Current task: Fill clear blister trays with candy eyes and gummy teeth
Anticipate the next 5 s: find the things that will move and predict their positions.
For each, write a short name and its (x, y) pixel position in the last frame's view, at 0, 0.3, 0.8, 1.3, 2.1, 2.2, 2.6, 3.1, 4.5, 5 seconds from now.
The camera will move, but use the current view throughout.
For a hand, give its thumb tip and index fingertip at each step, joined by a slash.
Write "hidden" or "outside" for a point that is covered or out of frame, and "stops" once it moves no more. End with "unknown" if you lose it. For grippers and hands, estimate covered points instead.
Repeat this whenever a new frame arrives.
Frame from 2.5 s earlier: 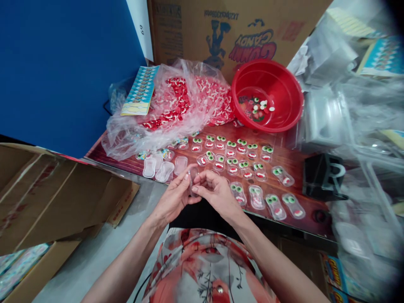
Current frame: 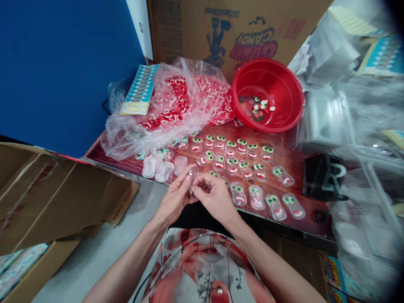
stack of clear plastic blister lids: (191, 181) (191, 181) (198, 181) (197, 183) (195, 185) (196, 186) (194, 192) (191, 192) (182, 218) (210, 210)
left hand: (195, 177)/(195, 164) (193, 177)/(195, 165) (198, 181)/(200, 168) (197, 181)/(201, 168) (196, 182)/(200, 169) (197, 187)/(201, 171) (195, 194)/(203, 186) (194, 193)/(198, 188) (181, 211)/(179, 210) (211, 202)/(207, 210)
right hand: (193, 188)/(193, 189) (192, 187)/(194, 188) (198, 177)/(200, 181) (198, 179)/(199, 183) (197, 185)/(199, 187) (198, 187)/(200, 188) (197, 193)/(198, 193) (195, 195)/(197, 196) (188, 207)/(190, 210) (220, 203)/(222, 208)

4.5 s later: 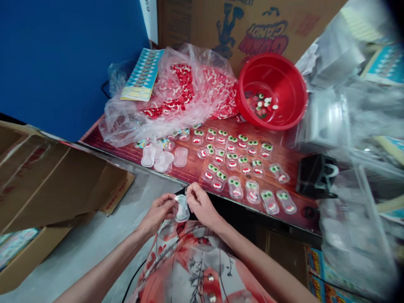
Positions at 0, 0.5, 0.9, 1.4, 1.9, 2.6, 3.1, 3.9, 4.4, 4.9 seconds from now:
stack of clear plastic blister lids: (181, 207) (210, 200) (209, 202) (203, 185) (200, 188) (205, 187) (206, 188) (206, 180) stops
clear plastic blister lid: hidden hidden (226, 199) (220, 179) (217, 177) (218, 176) (218, 177) hidden hidden hidden
left hand: (180, 200)/(178, 200) (211, 192)/(206, 201) (222, 189)/(216, 195) (211, 175)/(217, 164) (208, 177)/(211, 166) (212, 176)/(215, 166) (211, 176)/(215, 167) (204, 170)/(209, 170) (208, 177)/(207, 162) (208, 182)/(207, 163)
right hand: (187, 197)/(189, 199) (220, 194)/(222, 199) (232, 194)/(232, 187) (229, 181)/(226, 174) (225, 179)/(222, 172) (227, 178)/(220, 175) (222, 185)/(219, 178) (214, 173)/(212, 173) (209, 174)/(208, 176) (208, 176)/(207, 178)

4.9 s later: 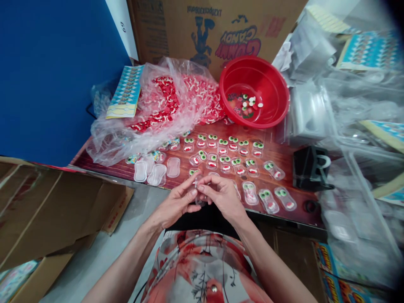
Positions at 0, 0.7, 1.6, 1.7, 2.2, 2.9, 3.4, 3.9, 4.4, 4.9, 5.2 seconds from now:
stack of clear plastic blister lids: (199, 190) (198, 191) (195, 185) (195, 185) (194, 186) (194, 186) (192, 185) (192, 189) (191, 191) stops
left hand: (199, 192)/(198, 172) (199, 191)/(197, 172) (194, 186)/(195, 170) (194, 186)/(195, 170) (194, 186)/(193, 170) (192, 185)/(193, 170) (192, 185)/(191, 170) (192, 192)/(197, 181) (188, 193)/(195, 183) (188, 196)/(197, 186) (187, 192)/(192, 184)
right hand: (198, 186)/(198, 188) (196, 185)/(197, 187) (194, 190)/(196, 186) (195, 190)/(196, 187) (193, 190)/(194, 187) (194, 190)/(194, 186) (193, 189)/(192, 190) (194, 188)/(195, 191) (193, 192)/(193, 194) stops

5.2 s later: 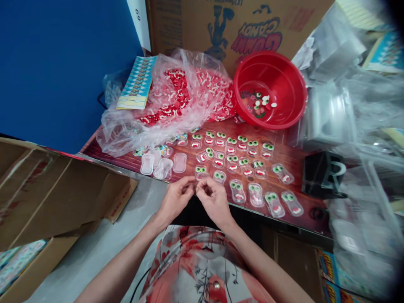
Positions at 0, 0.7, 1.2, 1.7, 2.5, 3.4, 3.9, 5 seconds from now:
left hand: (194, 189)/(198, 181) (193, 193)/(194, 172) (193, 188)/(195, 176) (193, 192)/(192, 172) (194, 191)/(197, 186) (191, 189)/(193, 192) (188, 184)/(188, 189) (195, 175)/(193, 175)
right hand: (199, 189)/(200, 193) (198, 188)/(198, 192) (199, 188)/(200, 194) (198, 187)/(199, 190) (200, 190)/(203, 196) (195, 186)/(197, 193) (195, 189)/(199, 198) (209, 173)/(205, 168)

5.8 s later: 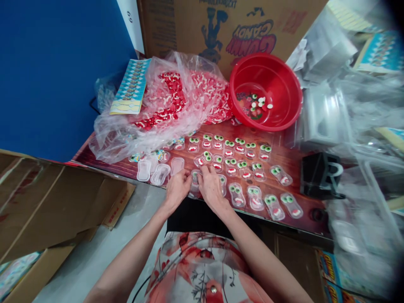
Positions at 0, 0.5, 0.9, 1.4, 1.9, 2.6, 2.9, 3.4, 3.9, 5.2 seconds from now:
stack of clear plastic blister lids: (190, 194) (189, 205) (189, 207) (188, 206) (187, 177) (202, 160) (201, 160) (198, 164) stops
stack of clear plastic blister lids: (177, 166) (177, 166) (177, 166) (177, 166) (177, 166) (177, 166) (177, 166) (177, 166) (177, 166) (194, 186)
left hand: (190, 176)/(192, 177) (193, 187)/(191, 173) (194, 192)/(193, 176) (193, 192)/(191, 176) (193, 163)/(195, 170) (196, 162)/(197, 155) (195, 162)/(197, 155) (195, 169)/(196, 161) (190, 166)/(192, 160) (196, 185)/(197, 171)
right hand: (201, 174)/(200, 170) (203, 177)/(200, 172) (204, 188)/(200, 177) (203, 191)/(201, 178) (203, 180)/(198, 180) (210, 152)/(207, 152) (208, 154)/(204, 153) (203, 157)/(200, 156) (205, 158)/(201, 157) (195, 180)/(196, 183)

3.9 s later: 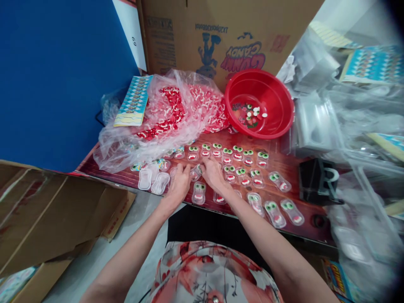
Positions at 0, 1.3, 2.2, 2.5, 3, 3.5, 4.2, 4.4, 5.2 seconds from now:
stack of clear plastic blister lids: (173, 174) (193, 194) (192, 192) (191, 191) (192, 192) (191, 192) (191, 193) (191, 193) (191, 190)
left hand: (189, 174)/(191, 168) (195, 193)/(196, 179) (191, 190)/(192, 180) (192, 189)/(193, 181) (193, 189)/(194, 181) (193, 188)/(194, 181) (195, 192)/(195, 184) (194, 191)/(195, 185) (186, 196)/(192, 187)
right hand: (204, 166)/(200, 165) (194, 188)/(196, 191) (192, 187)/(193, 190) (191, 188)/(192, 189) (191, 186)/(194, 190) (190, 186)/(193, 189) (190, 188)/(193, 191) (190, 187)/(193, 191) (192, 194)/(194, 197)

